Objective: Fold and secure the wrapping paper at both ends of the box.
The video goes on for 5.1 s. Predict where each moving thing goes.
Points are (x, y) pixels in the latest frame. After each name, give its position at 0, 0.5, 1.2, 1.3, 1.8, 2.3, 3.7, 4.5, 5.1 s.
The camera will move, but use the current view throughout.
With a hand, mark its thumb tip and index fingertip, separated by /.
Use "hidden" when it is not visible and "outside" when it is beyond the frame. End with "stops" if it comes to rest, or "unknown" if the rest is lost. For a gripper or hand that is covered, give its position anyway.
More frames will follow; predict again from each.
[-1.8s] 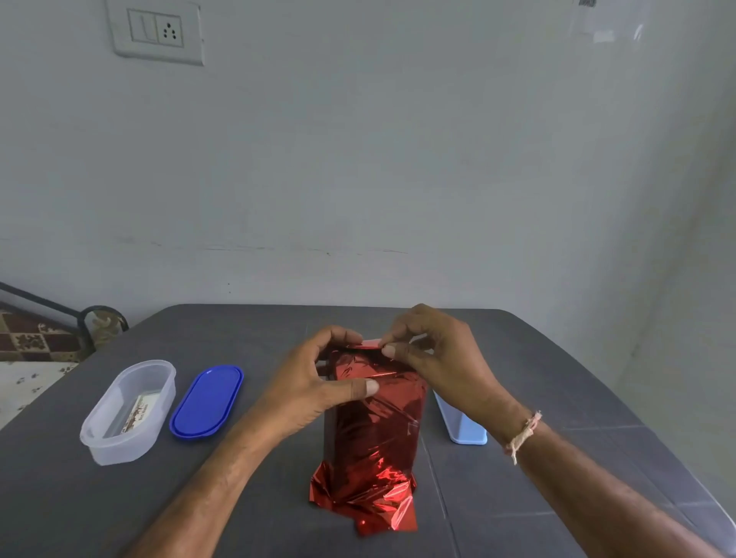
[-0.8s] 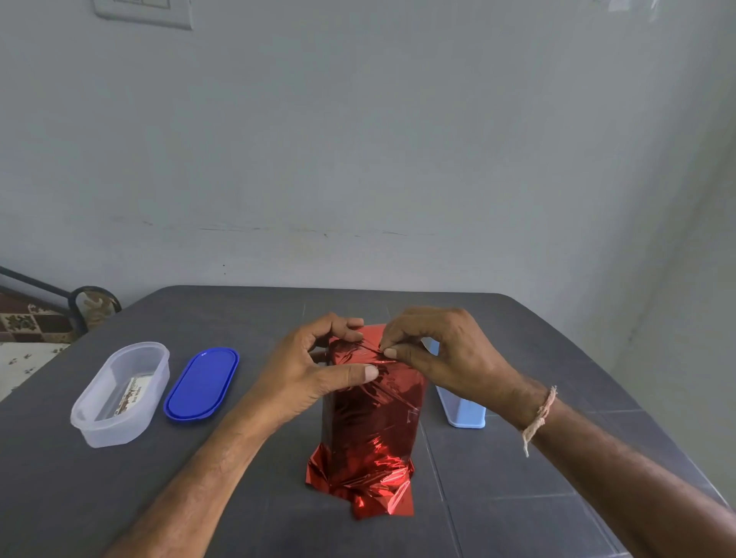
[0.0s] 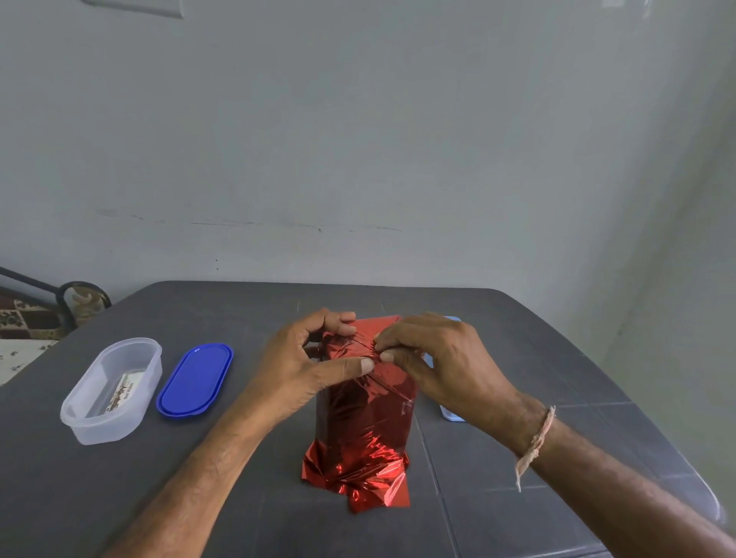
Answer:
left hand: (370, 366)/(353, 338) (362, 321)/(355, 331) (372, 332)/(380, 323) stops
right hand: (383, 347)/(380, 346) (384, 343)/(385, 342) (392, 348)/(389, 338) (397, 348)/(395, 332) (474, 355)/(479, 373) (467, 370)/(476, 373) (473, 382)/(471, 395) (469, 388)/(467, 397) (465, 394)/(464, 406)

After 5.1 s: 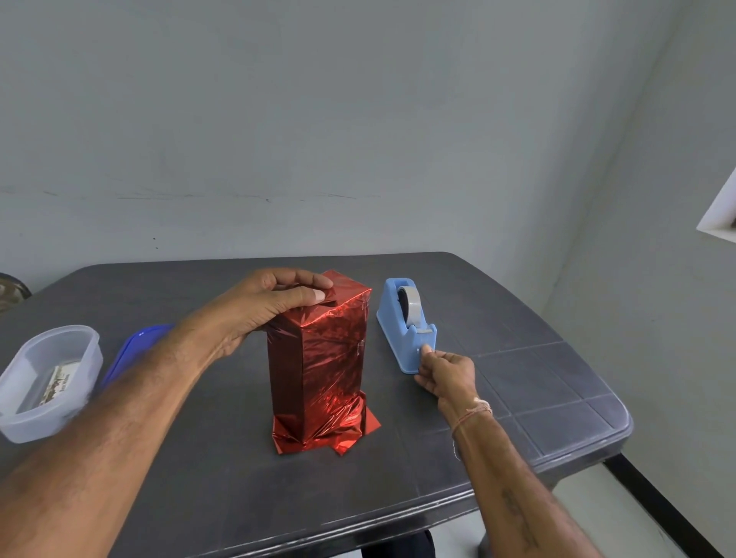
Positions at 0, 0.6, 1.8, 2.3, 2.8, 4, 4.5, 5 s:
strip of clear tape: (424, 343) (398, 292) hidden hidden hidden hidden hidden hidden
left hand: (322, 296)/(331, 285) (324, 295)/(331, 285) (316, 294)/(338, 287) (314, 296)/(335, 286) (317, 295)/(336, 285) (311, 294)/(333, 286) (308, 294)/(332, 284) (336, 290)/(332, 285)
right hand: (420, 348)/(420, 359) (390, 296)/(388, 313) (324, 297)/(364, 300) (325, 300)/(357, 298) (332, 297)/(364, 299) (338, 300)/(348, 319) stops

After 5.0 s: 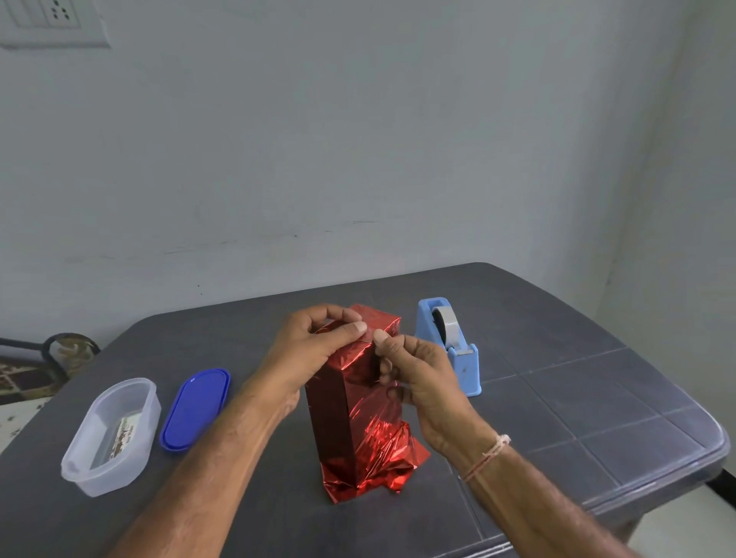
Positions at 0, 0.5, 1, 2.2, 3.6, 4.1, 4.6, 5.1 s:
box wrapped in red foil paper: (357, 405) (360, 403) (356, 403) (346, 397) (345, 362) (352, 368) (357, 377) (352, 374)
left hand: (366, 325)/(361, 320) (366, 326)/(360, 317) (361, 324)/(355, 317) (351, 397)/(325, 371) (319, 350)/(318, 336) (333, 335)/(298, 297) (391, 310)/(382, 293) (337, 336)/(284, 265)
right hand: (374, 333)/(380, 359) (379, 343)/(385, 363) (368, 345)/(380, 353) (363, 379)/(376, 375) (373, 349)/(365, 325) (373, 344)/(375, 304) (377, 343)/(381, 297) (374, 347)/(378, 298)

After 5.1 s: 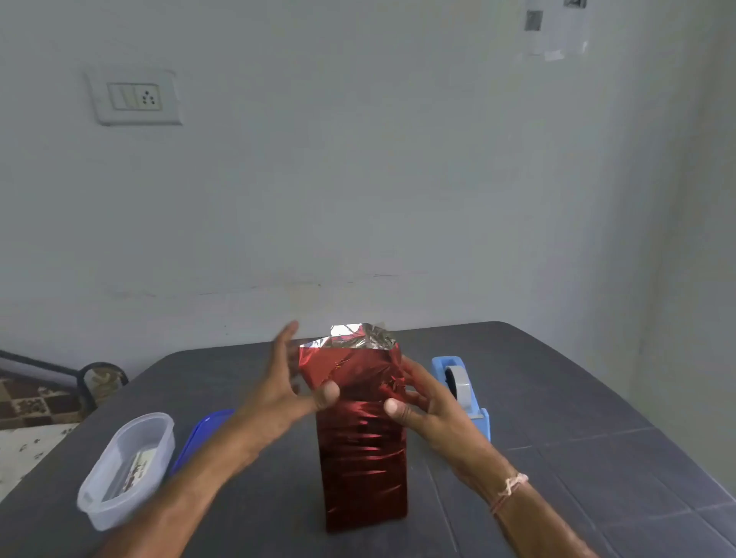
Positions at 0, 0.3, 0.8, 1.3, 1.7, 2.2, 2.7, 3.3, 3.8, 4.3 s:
box wrapped in red foil paper: (359, 428) (360, 426) (351, 445) (356, 442) (359, 441) (354, 433) (354, 438) (354, 441) (362, 438) (362, 437)
left hand: (346, 390)/(305, 317) (363, 421)/(327, 355) (363, 419)/(318, 343) (371, 432)/(316, 349) (367, 437)/(315, 352) (361, 428)/(308, 348) (364, 430)/(314, 344) (318, 385)/(311, 339) (342, 362)/(349, 371) (345, 364)/(349, 365)
right hand: (382, 403)/(390, 354) (392, 372)/(411, 329) (330, 365)/(353, 372) (330, 349)/(329, 323) (331, 356)/(322, 355) (306, 277)/(338, 318) (328, 370)/(367, 379) (342, 382)/(372, 405) (362, 397)/(384, 416) (355, 401)/(380, 422)

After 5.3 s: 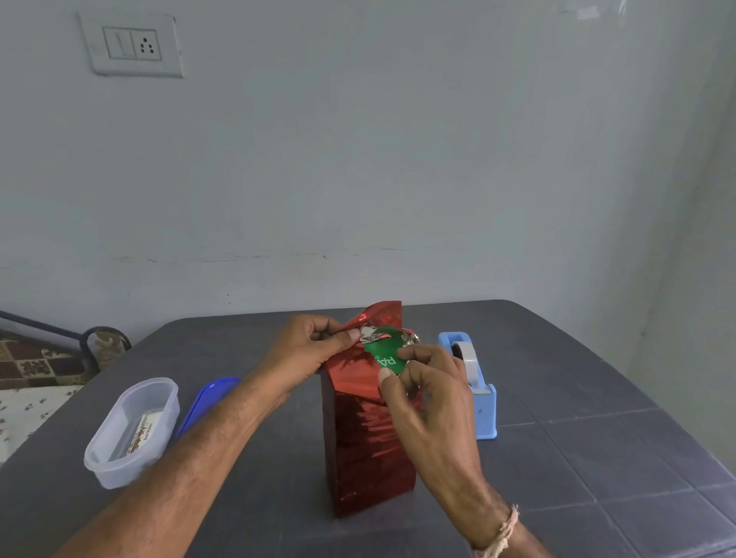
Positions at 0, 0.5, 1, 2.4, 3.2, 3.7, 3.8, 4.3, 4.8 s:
strip of clear tape: hidden hidden hidden hidden hidden hidden hidden (473, 373) (479, 391)
left hand: (360, 333)/(356, 341) (358, 336)/(351, 342) (362, 340)/(347, 330) (394, 393)/(357, 339) (392, 393)/(355, 346) stops
right hand: (384, 376)/(403, 410) (382, 388)/(398, 410) (371, 385)/(391, 405) (380, 399)/(389, 402) (475, 376)/(483, 389) (470, 382)/(483, 389) (471, 380)/(479, 387) (479, 376)/(478, 381) (478, 401)/(494, 402)

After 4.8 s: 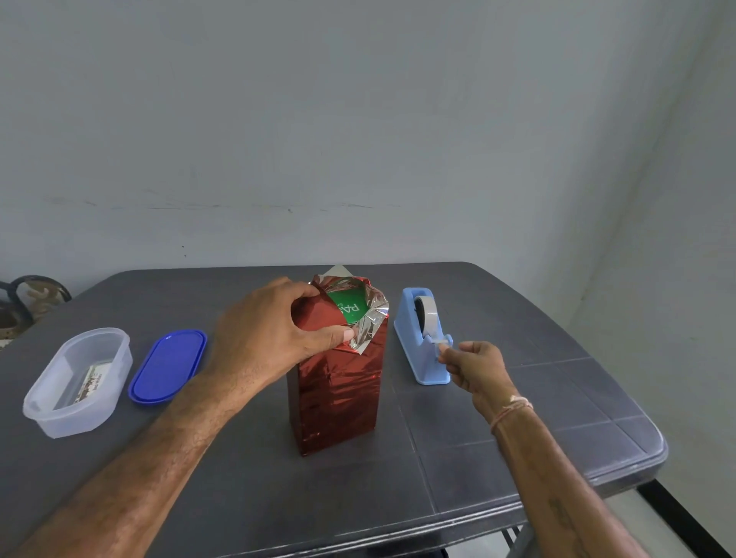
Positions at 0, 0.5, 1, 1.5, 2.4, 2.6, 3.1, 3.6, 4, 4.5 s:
strip of clear tape: (439, 342) (440, 344) (440, 350) (403, 286) hidden hidden hidden hidden hidden hidden
left hand: (356, 332)/(318, 291) (360, 332)/(319, 291) (356, 331)/(319, 291) (355, 332)/(319, 291) (352, 327)/(320, 286) (354, 327)/(320, 286) (353, 326)/(320, 281) (359, 327)/(325, 288) (328, 280)/(314, 274) (339, 261)/(334, 269)
right hand: (438, 350)/(452, 351) (440, 347)/(441, 359) (438, 354)/(435, 365) (404, 292)/(398, 316) (313, 303)/(350, 300) (313, 305)/(351, 292) (327, 285)/(347, 258) (348, 269)/(365, 267) (368, 281)/(371, 268) (359, 292)/(372, 274)

